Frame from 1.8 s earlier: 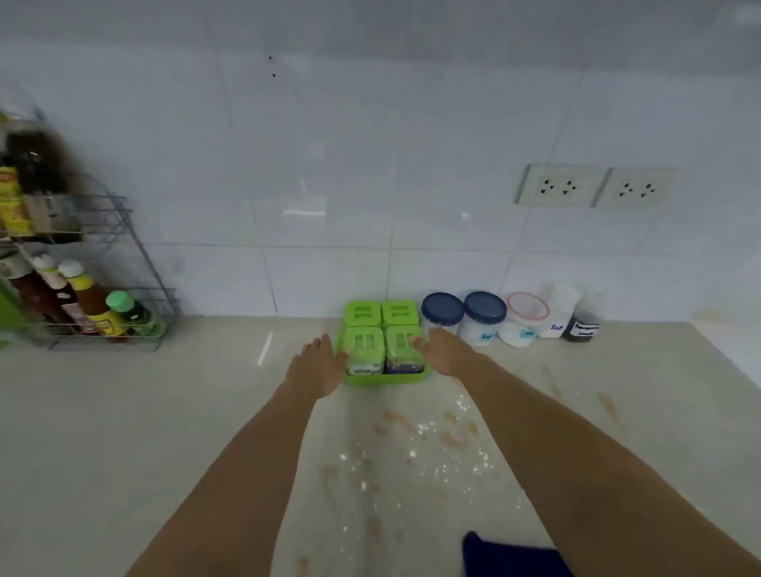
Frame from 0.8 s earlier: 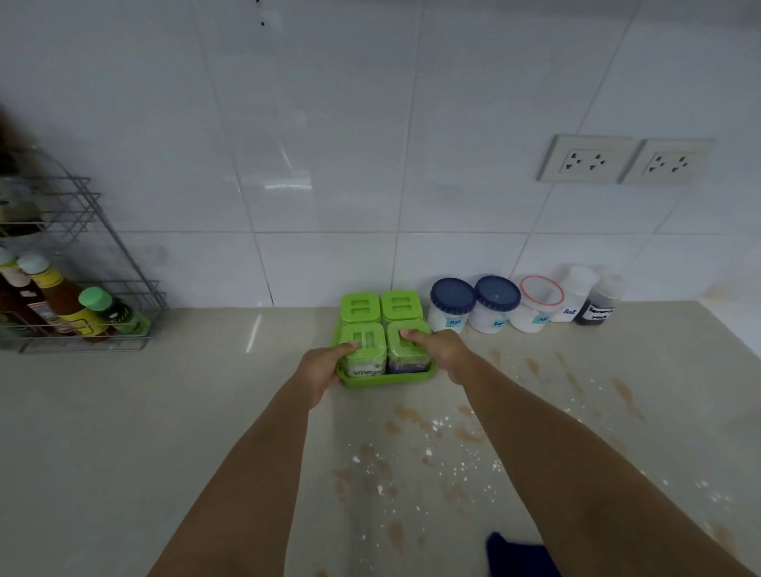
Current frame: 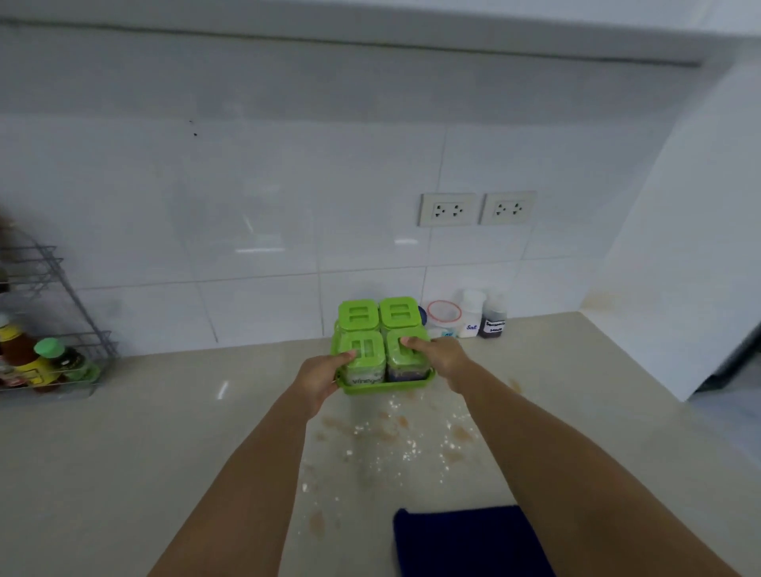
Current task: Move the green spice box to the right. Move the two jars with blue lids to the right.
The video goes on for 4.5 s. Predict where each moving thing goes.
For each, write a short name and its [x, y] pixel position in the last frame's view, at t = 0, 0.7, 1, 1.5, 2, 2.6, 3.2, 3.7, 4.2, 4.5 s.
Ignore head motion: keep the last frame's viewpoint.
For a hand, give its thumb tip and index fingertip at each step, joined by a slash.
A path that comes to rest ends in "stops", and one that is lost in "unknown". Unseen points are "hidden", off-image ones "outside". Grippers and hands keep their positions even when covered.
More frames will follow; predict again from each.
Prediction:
green spice box: [383, 345] [566, 371] [611, 381] [629, 388] [625, 387] [626, 376] stops
jar with blue lid: [422, 315] [422, 315] [422, 315] [422, 315] [422, 315] [422, 315] [422, 315] [382, 321] [388, 339] [414, 340]
jar with blue lid: [409, 326] [409, 326] [409, 326] [409, 326] [409, 326] [409, 326] [409, 326] [405, 327] [414, 340] [437, 340]
left hand: [356, 355]/[353, 357] [550, 385]/[542, 386] [597, 391]/[584, 396] [620, 396]/[601, 403] [619, 391]/[605, 404] [532, 372]/[497, 365] [394, 337]/[367, 318] [386, 337]/[362, 321] [391, 350]/[360, 336] [415, 352]/[385, 340]
right hand: [400, 339]/[412, 350] [590, 368]/[592, 378] [633, 377]/[645, 386] [651, 384]/[661, 392] [650, 381]/[654, 394] [577, 352]/[585, 329] [424, 335]/[432, 303] [402, 332]/[413, 309] [409, 347]/[421, 320] [434, 350]/[443, 314]

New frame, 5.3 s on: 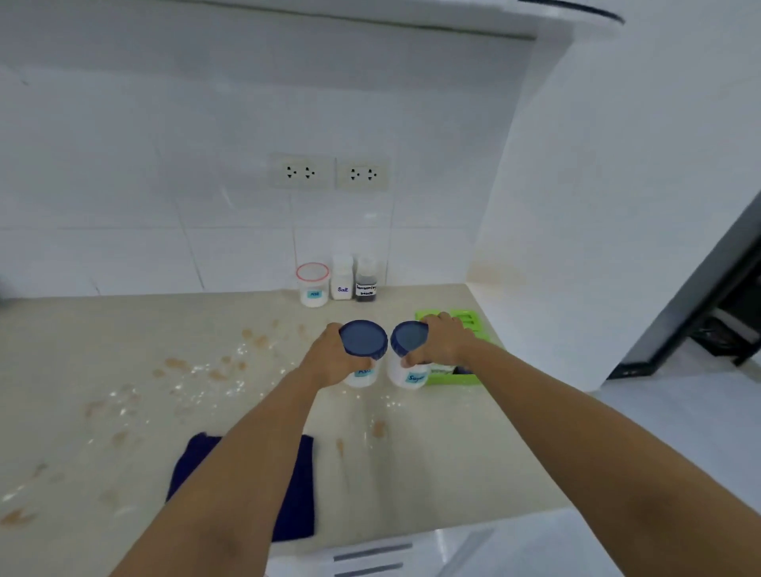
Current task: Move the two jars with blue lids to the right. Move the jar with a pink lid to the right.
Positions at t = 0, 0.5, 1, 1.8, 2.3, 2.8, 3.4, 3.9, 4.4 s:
jar with blue lid: [363, 350] [435, 392] [465, 396] [470, 387] [471, 379] [466, 380] [460, 375] stops
jar with blue lid: [409, 352] [484, 396] [504, 398] [506, 392] [503, 382] [503, 384] [515, 377] stops
left hand: [373, 367]/[357, 338] [447, 412]/[420, 373] [481, 415]/[454, 376] [486, 406]/[465, 369] [488, 396]/[466, 362] [480, 397]/[457, 362] [347, 343]/[328, 322] [243, 314]/[230, 301] [237, 321]/[227, 310]
right hand: [399, 364]/[421, 322] [479, 411]/[497, 366] [498, 411]/[517, 370] [503, 404]/[518, 367] [499, 393]/[514, 358] [501, 396]/[517, 361] [420, 338]/[435, 313] [305, 290]/[327, 267] [281, 287]/[315, 264]

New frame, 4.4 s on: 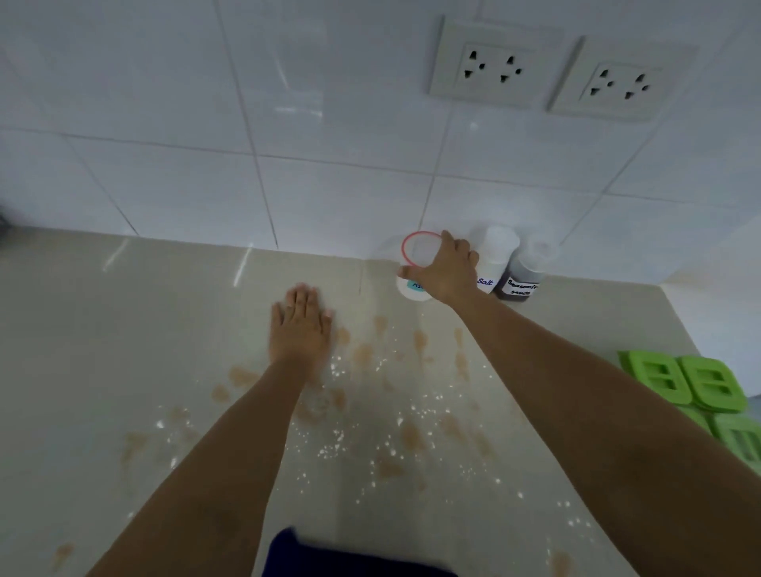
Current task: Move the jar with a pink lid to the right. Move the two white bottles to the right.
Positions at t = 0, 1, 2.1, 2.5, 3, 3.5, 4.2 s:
jar with pink lid: [420, 264] [495, 345] [613, 524] [624, 514] [641, 544] stops
left hand: [325, 311]/[310, 287] [427, 430]/[409, 383] outside outside outside/[498, 512] [501, 383]/[485, 324] [515, 277]/[499, 235]
right hand: [396, 269]/[446, 233] [494, 385]/[546, 324] outside outside outside/[751, 543] [588, 397]/[626, 349] [543, 288]/[570, 258]

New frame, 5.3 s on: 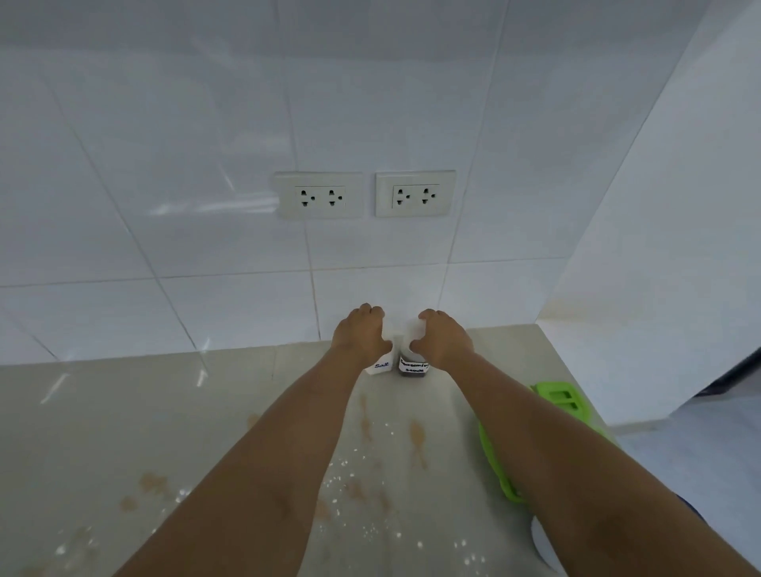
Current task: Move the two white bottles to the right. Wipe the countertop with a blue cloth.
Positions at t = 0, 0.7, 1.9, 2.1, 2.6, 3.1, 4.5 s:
white salt bottle: [382, 351] [397, 470] outside outside outside outside outside
white bottle with dark contents: [414, 353] [456, 504] outside outside outside hidden hidden
left hand: [387, 339]/[378, 314] [419, 477]/[408, 422] outside outside outside outside outside
right hand: [419, 341]/[423, 315] [454, 494]/[464, 440] outside outside outside outside outside

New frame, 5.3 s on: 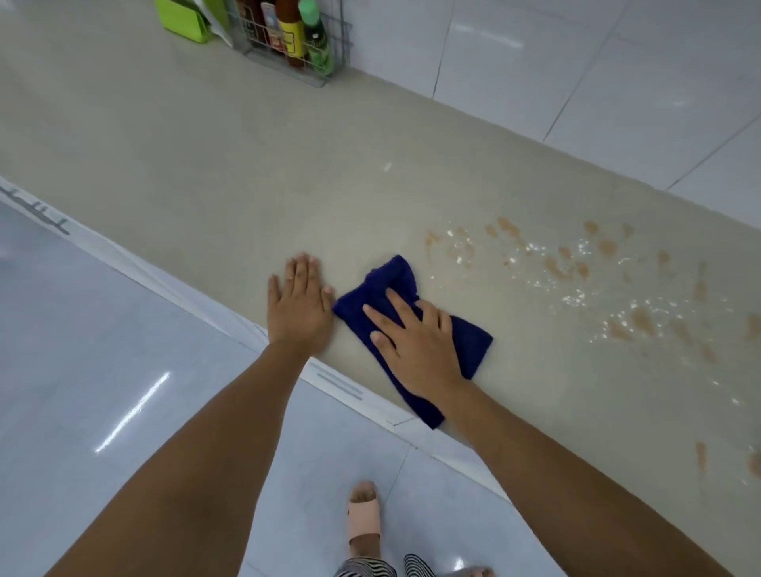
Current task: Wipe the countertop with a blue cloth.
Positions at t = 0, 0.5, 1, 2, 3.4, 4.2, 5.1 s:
dark blue cloth: [410, 337] [495, 328] [420, 241] [522, 261] [710, 476] [715, 491] outside
left hand: [322, 285]/[307, 256] [321, 286]/[308, 257] [322, 285]/[307, 256] [430, 270]/[419, 240] [534, 337]/[526, 301] [564, 328]/[556, 290] [560, 323]/[550, 286]
right hand: [377, 333]/[372, 308] [461, 316]/[474, 293] [395, 231]/[399, 213] [500, 248]/[506, 232] [691, 440]/[715, 430] [702, 446]/[741, 454] outside

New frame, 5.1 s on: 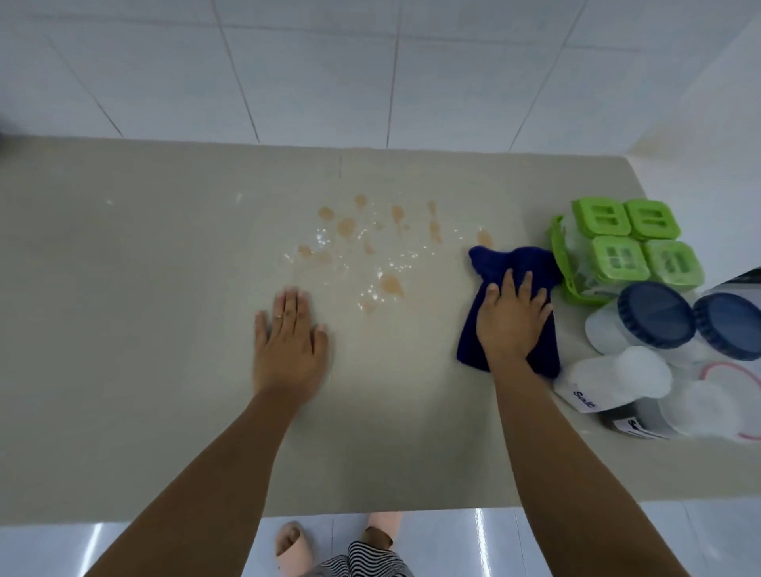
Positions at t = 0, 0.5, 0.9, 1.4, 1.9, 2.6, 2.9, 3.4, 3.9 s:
dark blue cloth: [511, 309] [468, 313] [479, 240] [467, 247] [350, 239] [335, 196] [348, 257] [458, 328] [405, 280]
left hand: [315, 326]/[297, 292] [316, 324]/[297, 292] [269, 296]/[248, 270] [271, 296]/[249, 268] [271, 293]/[248, 265] [271, 292]/[247, 263] [269, 293]/[247, 263] [270, 295]/[248, 267] [206, 306]/[190, 274]
right hand: [495, 286]/[513, 273] [448, 299]/[459, 281] [460, 220]/[472, 209] [446, 230]/[456, 218] [326, 238]/[317, 226] [308, 192]/[304, 184] [324, 254]/[313, 246] [437, 316]/[452, 296] [382, 267]/[400, 251]

